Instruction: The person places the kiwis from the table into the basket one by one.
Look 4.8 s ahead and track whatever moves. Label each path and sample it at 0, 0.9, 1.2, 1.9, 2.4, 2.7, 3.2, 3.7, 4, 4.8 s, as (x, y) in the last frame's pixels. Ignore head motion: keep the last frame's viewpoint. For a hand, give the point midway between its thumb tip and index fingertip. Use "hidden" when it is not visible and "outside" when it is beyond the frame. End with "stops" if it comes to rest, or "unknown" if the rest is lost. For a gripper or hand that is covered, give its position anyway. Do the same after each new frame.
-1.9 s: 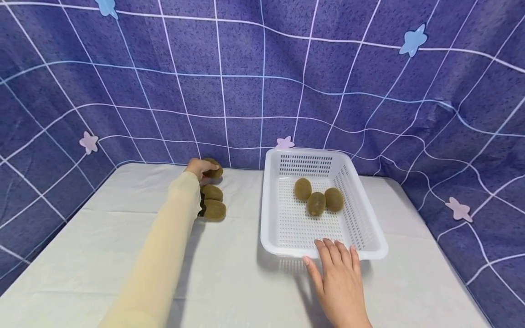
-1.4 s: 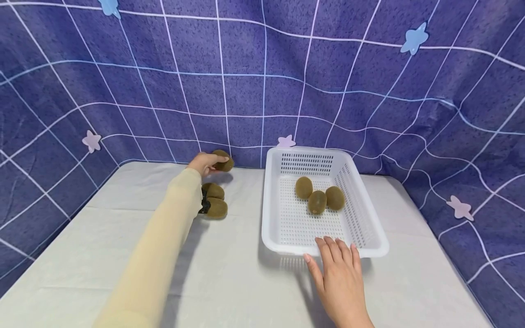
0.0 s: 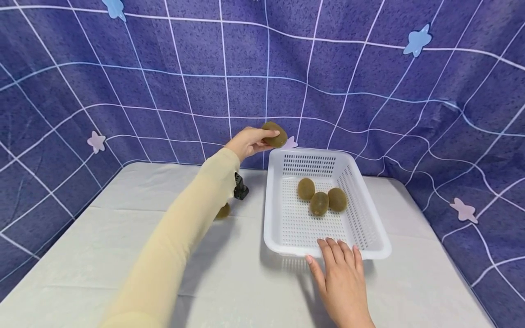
brown kiwi: (274, 135) (319, 141) (317, 151) (322, 169) (324, 175) (324, 178) (323, 179) (322, 180) stops
left hand: (270, 134) (311, 139) (310, 148) (317, 168) (320, 175) (321, 176) (318, 175) (318, 176) (317, 177) (311, 175)

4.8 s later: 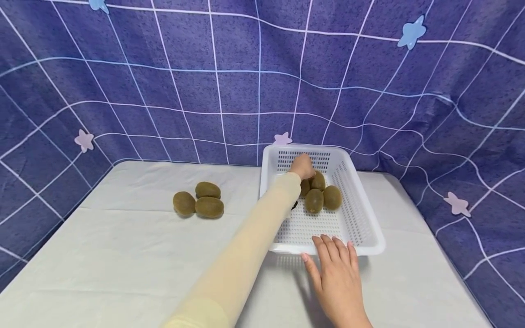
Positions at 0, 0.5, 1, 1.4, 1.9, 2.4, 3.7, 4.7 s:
brown kiwi: (208, 190) (208, 190) (208, 190) (208, 190) (208, 190) (208, 190) (212, 189) (226, 166)
left hand: (306, 172) (302, 154) (290, 145) (270, 146) (238, 160) (207, 174) (206, 181) (218, 161)

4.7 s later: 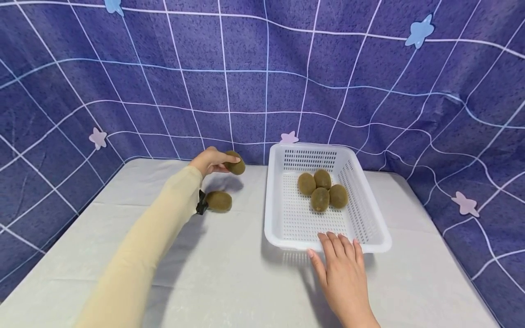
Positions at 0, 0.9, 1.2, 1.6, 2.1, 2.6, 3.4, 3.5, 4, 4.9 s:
brown kiwi: (234, 163) (276, 144) (290, 146) (294, 157) (292, 168) (291, 175) (289, 186) stops
left hand: (225, 159) (271, 143) (280, 140) (290, 154) (291, 165) (290, 173) (288, 183) (287, 182) (287, 175) (252, 153)

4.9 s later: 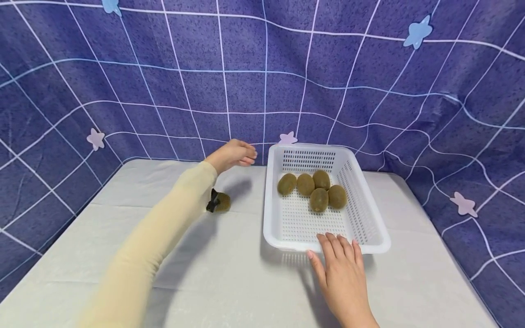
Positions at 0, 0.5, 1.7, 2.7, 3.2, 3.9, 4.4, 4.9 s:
brown kiwi: (220, 202) (220, 202) (219, 203) (233, 179) (258, 153) (299, 146) (322, 166) (337, 189)
left hand: (251, 153) (229, 177) (219, 201) (233, 174) (256, 147) (291, 136) (320, 158) (337, 182)

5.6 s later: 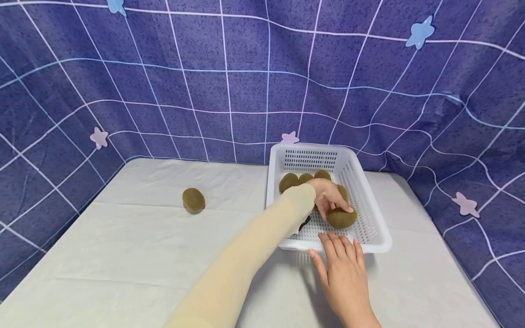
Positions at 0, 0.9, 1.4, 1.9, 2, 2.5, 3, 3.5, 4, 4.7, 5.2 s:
brown kiwi: (194, 200) (194, 200) (194, 200) (194, 200) (194, 200) (194, 200) (194, 200) (194, 200) (194, 200) (200, 199) (202, 191)
left hand: (340, 211) (334, 217) (329, 196) (314, 165) (306, 159) (256, 150) (218, 165) (185, 177) (184, 192) (193, 198) (195, 189)

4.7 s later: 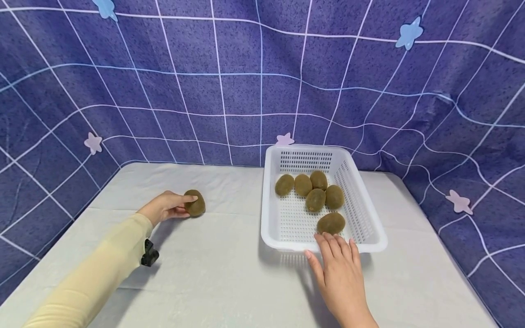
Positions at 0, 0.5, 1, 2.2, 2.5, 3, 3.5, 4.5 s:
brown kiwi: (194, 202) (197, 194) (211, 174) (286, 183) (295, 195) (302, 209) (303, 219) hidden
left hand: (189, 201) (191, 193) (203, 171) (279, 180) (290, 193) (298, 206) (296, 209) unknown

